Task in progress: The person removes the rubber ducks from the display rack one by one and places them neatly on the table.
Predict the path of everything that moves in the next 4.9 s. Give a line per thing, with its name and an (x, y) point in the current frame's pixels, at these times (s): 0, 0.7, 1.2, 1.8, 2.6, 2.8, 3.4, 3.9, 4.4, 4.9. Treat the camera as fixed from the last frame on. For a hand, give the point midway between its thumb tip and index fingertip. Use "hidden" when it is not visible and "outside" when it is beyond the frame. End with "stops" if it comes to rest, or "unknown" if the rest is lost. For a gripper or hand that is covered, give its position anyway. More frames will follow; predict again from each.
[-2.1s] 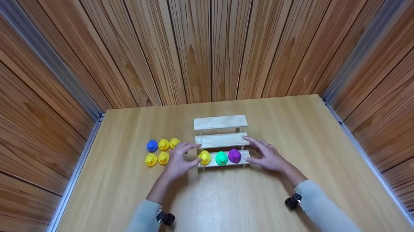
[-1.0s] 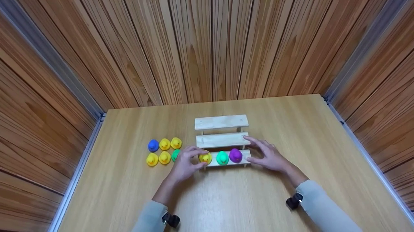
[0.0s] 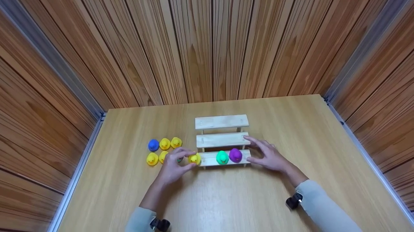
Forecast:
yellow rubber duck: (195, 159) (180, 159) (177, 163) (177, 169) stops
left hand: (200, 158) (184, 160) (181, 164) (182, 169) (182, 171) (182, 171) (180, 167) (190, 162) (202, 159) (214, 157)

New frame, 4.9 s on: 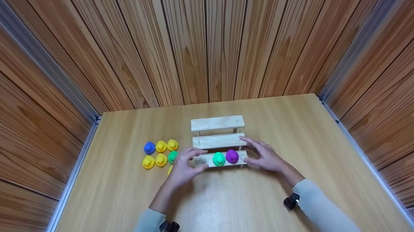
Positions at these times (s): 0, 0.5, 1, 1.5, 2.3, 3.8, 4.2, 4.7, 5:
green rubber duck: (219, 159) (219, 159) (219, 159) (219, 159) (219, 159) (184, 158) (171, 161) (160, 166) (160, 172)
left hand: (211, 159) (221, 157) (224, 157) (225, 159) (225, 160) (189, 159) (174, 162) (164, 166) (164, 172)

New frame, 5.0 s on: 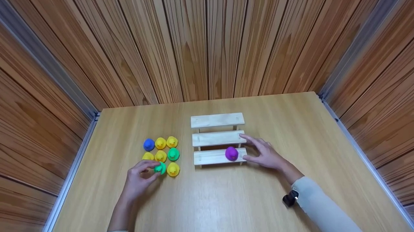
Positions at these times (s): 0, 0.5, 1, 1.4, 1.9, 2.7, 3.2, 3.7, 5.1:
left hand: (164, 169) (164, 173) (164, 174) (165, 174) (164, 170) (180, 159) (194, 157) (205, 154) (236, 153)

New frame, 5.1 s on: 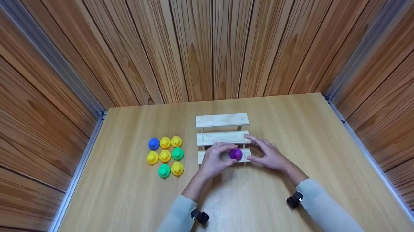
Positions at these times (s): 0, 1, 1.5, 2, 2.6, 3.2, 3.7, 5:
purple rubber duck: (235, 154) (236, 154) (236, 154) (232, 155) (217, 156) (196, 156) (182, 155) (151, 168)
left hand: (240, 154) (241, 154) (241, 154) (237, 154) (222, 156) (201, 156) (186, 155) (154, 167)

